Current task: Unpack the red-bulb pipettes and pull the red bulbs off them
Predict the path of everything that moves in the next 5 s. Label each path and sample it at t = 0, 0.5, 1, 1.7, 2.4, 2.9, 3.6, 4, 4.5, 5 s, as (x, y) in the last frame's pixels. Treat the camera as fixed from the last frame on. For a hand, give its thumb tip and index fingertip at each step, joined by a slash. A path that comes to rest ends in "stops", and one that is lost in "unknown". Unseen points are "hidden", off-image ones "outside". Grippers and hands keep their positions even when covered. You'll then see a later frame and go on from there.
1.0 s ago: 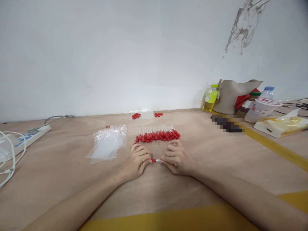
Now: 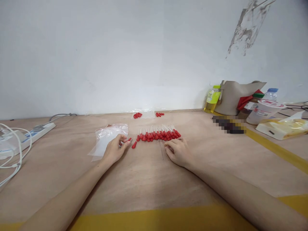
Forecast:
red pipette bulb: (138, 138) (138, 138) (139, 138) (142, 145) (152, 156) (140, 153) (130, 141) hidden hidden hidden
clear glass pipette tube: (140, 131) (140, 131) (145, 133) (154, 137) (161, 155) (168, 150) (163, 145) (161, 148) (159, 154) hidden
left hand: (129, 142)/(126, 139) (130, 141)/(129, 142) (145, 142)/(145, 136) (139, 149)/(141, 146) (151, 159)/(155, 153) (141, 153)/(143, 155) (130, 142)/(128, 139) (134, 140)/(132, 139) (142, 139)/(136, 139) (137, 136)/(134, 135)
right hand: (168, 147)/(165, 147) (160, 161)/(161, 145) (162, 162)/(162, 144) (163, 159)/(165, 133) (162, 156)/(157, 154) (171, 151)/(167, 151) (167, 147)/(163, 146) (159, 154)/(161, 149) (159, 168)/(155, 149) (159, 155)/(160, 147)

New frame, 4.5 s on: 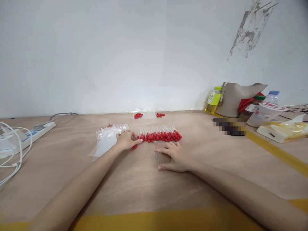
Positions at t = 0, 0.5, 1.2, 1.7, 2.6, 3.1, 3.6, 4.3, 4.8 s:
red pipette bulb: (138, 138) (136, 137) (153, 153) (152, 157) (147, 154) (127, 136) (127, 142) hidden hidden
clear glass pipette tube: (139, 131) (139, 131) (163, 152) (162, 157) (164, 152) (163, 144) (160, 151) hidden hidden
red pipette bulb: hidden hidden hidden hidden (141, 137) (141, 137) (141, 137) (145, 136) (146, 148)
left hand: (143, 139)/(136, 139) (137, 137)/(134, 135) (149, 155)/(150, 155) (153, 157)/(150, 159) (146, 154)/(148, 156) (126, 136)/(124, 133) (128, 139)/(127, 139) (153, 136)/(147, 137) (143, 149)/(143, 148)
right hand: (159, 170)/(155, 150) (159, 157)/(161, 148) (162, 153)/(159, 150) (161, 157)/(160, 157) (166, 153)/(163, 154) (166, 146)/(163, 146) (157, 155)/(159, 147) (167, 150)/(165, 147) (161, 155)/(160, 140)

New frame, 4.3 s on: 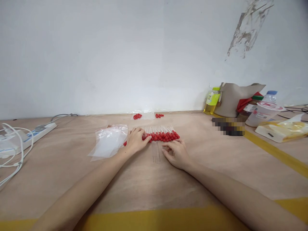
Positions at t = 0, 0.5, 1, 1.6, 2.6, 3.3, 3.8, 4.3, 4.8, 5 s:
red pipette bulb: (144, 137) (144, 148) (148, 153) (149, 161) (123, 140) hidden hidden hidden hidden hidden
clear glass pipette tube: hidden (156, 146) (159, 154) (157, 161) (159, 150) (158, 153) hidden hidden hidden hidden
red pipette bulb: hidden hidden hidden hidden hidden hidden (135, 135) (147, 152) (148, 158) (149, 160)
clear glass pipette tube: hidden hidden hidden hidden hidden hidden (141, 129) (159, 152) (158, 159) (158, 161)
left hand: (151, 136)/(145, 138) (140, 149)/(141, 148) (150, 158)/(151, 151) (147, 159)/(147, 162) (125, 138)/(124, 137) (136, 140)/(133, 141) (137, 135)/(134, 139) (146, 154)/(146, 153) (149, 159)/(146, 161) (149, 161)/(146, 164)
right hand: (164, 150)/(163, 148) (159, 155)/(158, 140) (157, 156)/(154, 153) (158, 160)/(157, 160) (161, 149)/(161, 148) (158, 154)/(158, 144) (161, 150)/(161, 141) (160, 153)/(157, 150) (159, 158)/(158, 159) (159, 160)/(159, 160)

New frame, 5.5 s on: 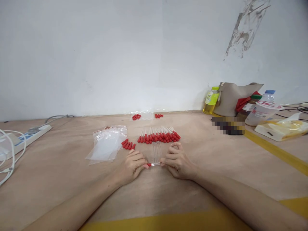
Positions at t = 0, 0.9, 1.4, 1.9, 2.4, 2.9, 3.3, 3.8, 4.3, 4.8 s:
red pipette bulb: (149, 165) (126, 140) (124, 143) hidden hidden hidden hidden hidden hidden hidden
clear glass pipette tube: (159, 164) (158, 147) (159, 153) hidden hidden hidden hidden hidden hidden hidden
red pipette bulb: hidden hidden (139, 140) (141, 139) (140, 140) (146, 154) (148, 156) (135, 152) (122, 137) (123, 141)
clear glass pipette tube: hidden hidden hidden hidden hidden (159, 153) (158, 156) (167, 149) (161, 145) (160, 153)
left hand: (148, 165)/(147, 167) (128, 141)/(126, 140) (127, 142)/(126, 141) (145, 134)/(141, 138) (145, 134)/(142, 137) (146, 155)/(144, 156) (149, 158)/(150, 154) (133, 151)/(136, 150) (122, 138)/(119, 136) (125, 139)/(124, 140)
right hand: (162, 164)/(162, 164) (158, 152)/(157, 150) (157, 161)/(157, 147) (163, 148)/(166, 148) (164, 148)/(166, 148) (167, 147)/(166, 138) (158, 157)/(156, 156) (168, 150)/(166, 151) (163, 147)/(160, 147) (157, 157)/(157, 150)

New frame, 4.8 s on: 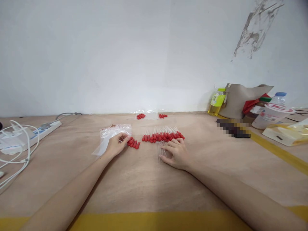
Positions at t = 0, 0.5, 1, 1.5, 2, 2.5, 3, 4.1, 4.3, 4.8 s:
red pipette bulb: hidden (144, 138) (148, 136) (152, 148) (153, 154) (154, 161) (134, 136) (130, 141) hidden hidden
clear glass pipette tube: hidden hidden hidden (164, 146) (163, 154) (163, 161) (166, 145) (165, 151) hidden hidden
left hand: (130, 137)/(129, 138) (135, 135)/(134, 134) (151, 137)/(149, 136) (148, 148)/(150, 148) (154, 155)/(155, 155) (153, 161)/(152, 166) (131, 138)/(134, 137) (135, 141)/(135, 140) (138, 141)/(138, 141) (156, 138)/(150, 140)
right hand: (161, 156)/(161, 149) (167, 148)/(167, 146) (171, 144)/(170, 147) (166, 152)/(165, 138) (163, 154)/(161, 154) (165, 159)/(164, 161) (172, 146)/(169, 145) (159, 165)/(159, 146) (166, 173)/(162, 145) (161, 168)/(160, 143)

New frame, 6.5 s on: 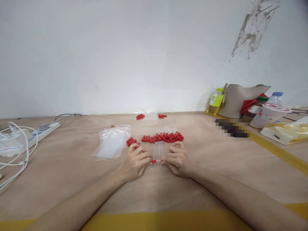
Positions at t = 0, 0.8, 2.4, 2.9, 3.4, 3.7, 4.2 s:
red pipette bulb: (154, 162) (123, 133) hidden hidden hidden hidden hidden
clear glass pipette tube: (163, 161) (169, 143) hidden hidden hidden hidden hidden
red pipette bulb: (143, 139) (143, 139) (143, 138) (143, 139) (152, 154) (153, 158) (134, 140)
clear glass pipette tube: hidden hidden hidden (152, 131) (162, 154) (162, 158) (168, 147)
left hand: (149, 160)/(151, 164) (121, 136)/(124, 133) (147, 128)/(145, 127) (143, 138)/(143, 139) (151, 155)/(153, 153) (153, 158)/(151, 160) (130, 143)/(134, 140)
right hand: (163, 162)/(161, 162) (175, 145)/(171, 143) (165, 161)/(165, 147) (172, 146)/(173, 135) (161, 157)/(158, 152) (162, 159)/(160, 159) (174, 147)/(170, 146)

